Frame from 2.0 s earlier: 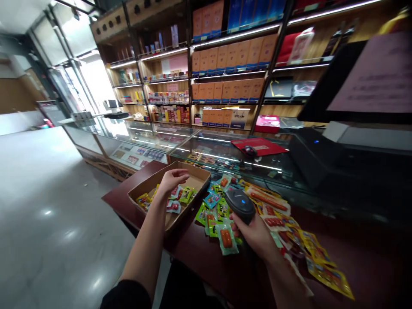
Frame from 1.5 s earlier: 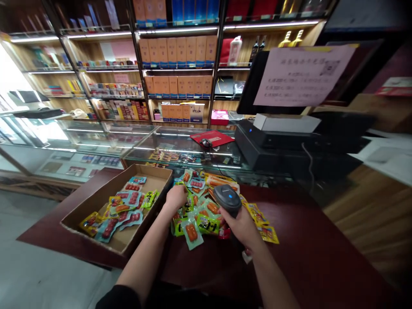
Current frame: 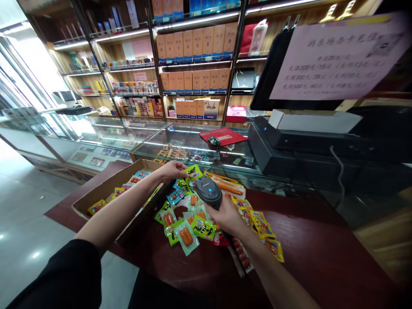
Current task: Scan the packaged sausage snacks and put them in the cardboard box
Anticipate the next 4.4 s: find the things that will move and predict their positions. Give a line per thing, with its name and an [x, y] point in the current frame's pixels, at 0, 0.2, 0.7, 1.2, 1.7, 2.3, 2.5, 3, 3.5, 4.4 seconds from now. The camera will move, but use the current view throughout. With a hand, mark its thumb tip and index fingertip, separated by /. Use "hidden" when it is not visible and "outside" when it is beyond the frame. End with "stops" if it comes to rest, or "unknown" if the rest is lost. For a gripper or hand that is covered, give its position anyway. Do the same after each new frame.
handheld barcode scanner: [209, 192] [209, 192] [209, 193] [212, 193] [218, 190] [222, 186] [221, 187] [215, 190] [203, 198] [204, 197]
green sausage packet: [192, 173] [193, 174] [190, 174] [132, 175] [134, 206] hidden hidden hidden hidden hidden
blue sausage packet: [176, 197] [176, 197] [176, 197] [176, 197] [176, 197] [179, 195] [179, 195] [181, 194] [184, 178] [184, 176]
left hand: [192, 177]/[189, 172] [191, 179]/[189, 173] [188, 178]/[187, 173] [132, 177]/[130, 175] [155, 180]/[152, 177] [177, 196]/[178, 191] [177, 199]/[177, 192] [180, 195]/[181, 189] [185, 176]/[179, 175] [187, 175]/[181, 173]
right hand: [205, 204]/[204, 196] [205, 204]/[203, 197] [205, 204]/[204, 198] [204, 206]/[208, 203] [209, 202]/[213, 201] [217, 199]/[216, 192] [216, 199]/[214, 190] [211, 203]/[209, 195] [199, 209]/[199, 206] [201, 209]/[200, 206]

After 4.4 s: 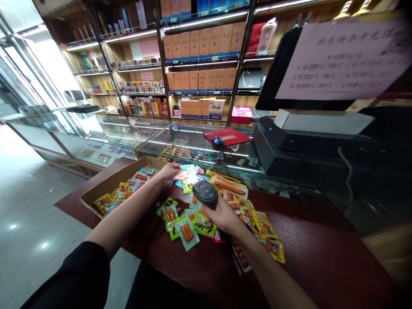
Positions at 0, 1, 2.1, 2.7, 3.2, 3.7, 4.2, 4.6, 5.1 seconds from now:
handheld barcode scanner: [206, 194] [205, 195] [214, 189] [212, 190] [206, 194] [207, 194] [207, 193] [207, 193] [205, 196]
blue sausage packet: [187, 173] [130, 185] hidden hidden hidden hidden hidden hidden hidden
green sausage packet: [187, 187] [187, 187] [189, 187] [188, 187] [188, 174] [187, 173] [187, 173] [175, 171] [128, 187]
left hand: [190, 172]/[184, 171] [118, 172]/[116, 171] [190, 183]/[191, 176] [186, 186]/[187, 179] [187, 175]/[181, 172] [187, 174]/[179, 171] [187, 175]/[180, 171] [173, 173]/[166, 170] [124, 177]/[120, 176]
right hand: [202, 205]/[202, 203] [199, 208]/[202, 205] [209, 200]/[210, 200] [207, 202]/[207, 201] [202, 206]/[204, 205] [203, 206]/[204, 204] [203, 205]/[205, 205] [202, 206]/[205, 203] [199, 207]/[202, 206]

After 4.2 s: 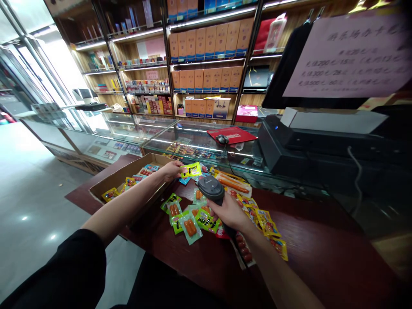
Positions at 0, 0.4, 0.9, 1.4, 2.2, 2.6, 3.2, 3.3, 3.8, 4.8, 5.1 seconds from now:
green sausage packet: [191, 170] [180, 167] [134, 181] hidden hidden hidden hidden hidden hidden hidden hidden
blue sausage packet: [185, 180] [185, 180] [185, 180] [185, 180] [189, 180] [189, 179] [195, 175] [195, 174] [197, 172] [170, 169] [131, 163]
left hand: [191, 172]/[185, 168] [178, 169]/[171, 166] [131, 172]/[127, 170] [172, 171]/[168, 169] [186, 180]/[188, 178] [189, 185]/[189, 179] [197, 180]/[194, 177] [197, 179]/[194, 176] [199, 177]/[196, 174] [172, 170]/[169, 167] [131, 168]/[127, 164]

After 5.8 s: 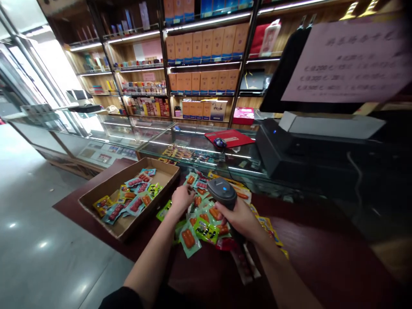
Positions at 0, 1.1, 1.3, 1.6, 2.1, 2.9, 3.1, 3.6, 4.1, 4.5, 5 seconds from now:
handheld barcode scanner: [222, 192] [222, 193] [220, 193] [214, 197] [210, 198] [213, 197] [212, 198] [213, 199] [222, 194] stops
green sausage packet: [196, 201] [184, 188] [188, 187] [193, 181] [190, 177] [192, 177] [189, 176] [140, 172] [139, 183] [138, 192] [138, 192]
left hand: [197, 194]/[193, 192] [183, 179]/[190, 187] [186, 177]/[195, 181] [192, 177]/[193, 179] [189, 179]/[187, 176] [191, 180]/[187, 176] [188, 178]/[184, 176] [132, 169]/[130, 167] [168, 172]/[166, 172] [196, 177]/[193, 176] [198, 184]/[194, 181]
right hand: [214, 204]/[217, 203] [215, 204]/[217, 206] [214, 205]/[217, 207] [210, 210]/[210, 207] [207, 211]/[206, 209] [208, 209]/[208, 205] [207, 211]/[208, 206] [204, 212]/[209, 213] [213, 205]/[218, 207] [218, 204]/[221, 205] [217, 205]/[219, 204]

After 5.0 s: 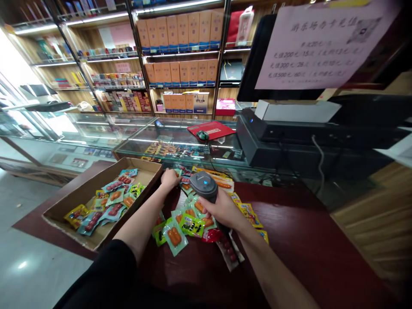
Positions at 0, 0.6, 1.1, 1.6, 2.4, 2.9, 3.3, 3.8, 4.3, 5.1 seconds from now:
handheld barcode scanner: [204, 186] [196, 192] [195, 192] [195, 191] [193, 193] [201, 189] [206, 185] [202, 188] [194, 193] [185, 202]
green sausage packet: [177, 174] [176, 175] [177, 175] [178, 176] [108, 174] [130, 196] stops
blue sausage packet: hidden hidden hidden hidden [174, 175] [174, 175] [176, 174] [175, 173] [173, 181] [173, 186]
left hand: [182, 179]/[178, 176] [176, 177]/[172, 175] [177, 176]/[173, 174] [177, 177]/[174, 174] [89, 175]/[86, 173] [153, 170]/[150, 168] [178, 176]/[172, 171] [181, 176]/[170, 167] [176, 179]/[173, 177] [174, 193]/[172, 189]
right hand: [199, 199]/[201, 198] [192, 205]/[193, 200] [192, 205]/[193, 200] [193, 204]/[193, 201] [188, 208]/[193, 203] [195, 201]/[199, 198] [201, 197]/[204, 195] [198, 200]/[202, 197] [191, 206]/[192, 204] [181, 217]/[183, 219]

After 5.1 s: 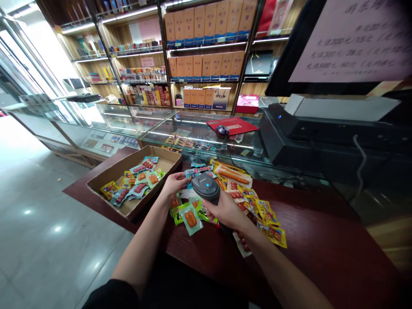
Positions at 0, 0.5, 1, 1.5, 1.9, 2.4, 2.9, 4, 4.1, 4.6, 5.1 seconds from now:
handheld barcode scanner: [206, 188] [208, 186] [209, 185] [211, 184] [226, 176] [237, 171] [226, 159] [220, 165] [220, 165] [220, 164] [215, 168]
blue sausage packet: [193, 173] [194, 177] [178, 166] [124, 155] [132, 165] hidden hidden hidden hidden hidden hidden
blue sausage packet: hidden hidden [204, 168] [204, 168] [204, 168] [207, 171] [210, 149] [212, 153] [211, 152] [206, 148] [155, 136]
left hand: [194, 179]/[192, 176] [196, 180]/[195, 176] [179, 167]/[177, 164] [120, 156]/[119, 153] [175, 161]/[174, 160] [207, 181]/[206, 178] [211, 155]/[211, 153] [211, 158]/[209, 156] [210, 158]/[209, 156] [206, 151]/[205, 150] [152, 132]/[155, 130]
right hand: [202, 200]/[203, 202] [203, 198]/[204, 198] [203, 198]/[207, 198] [203, 196]/[208, 196] [217, 185]/[221, 188] [228, 181]/[231, 184] [218, 168]/[220, 171] [213, 175]/[213, 167] [213, 175]/[214, 167] [212, 172]/[213, 167] [205, 173]/[210, 178]

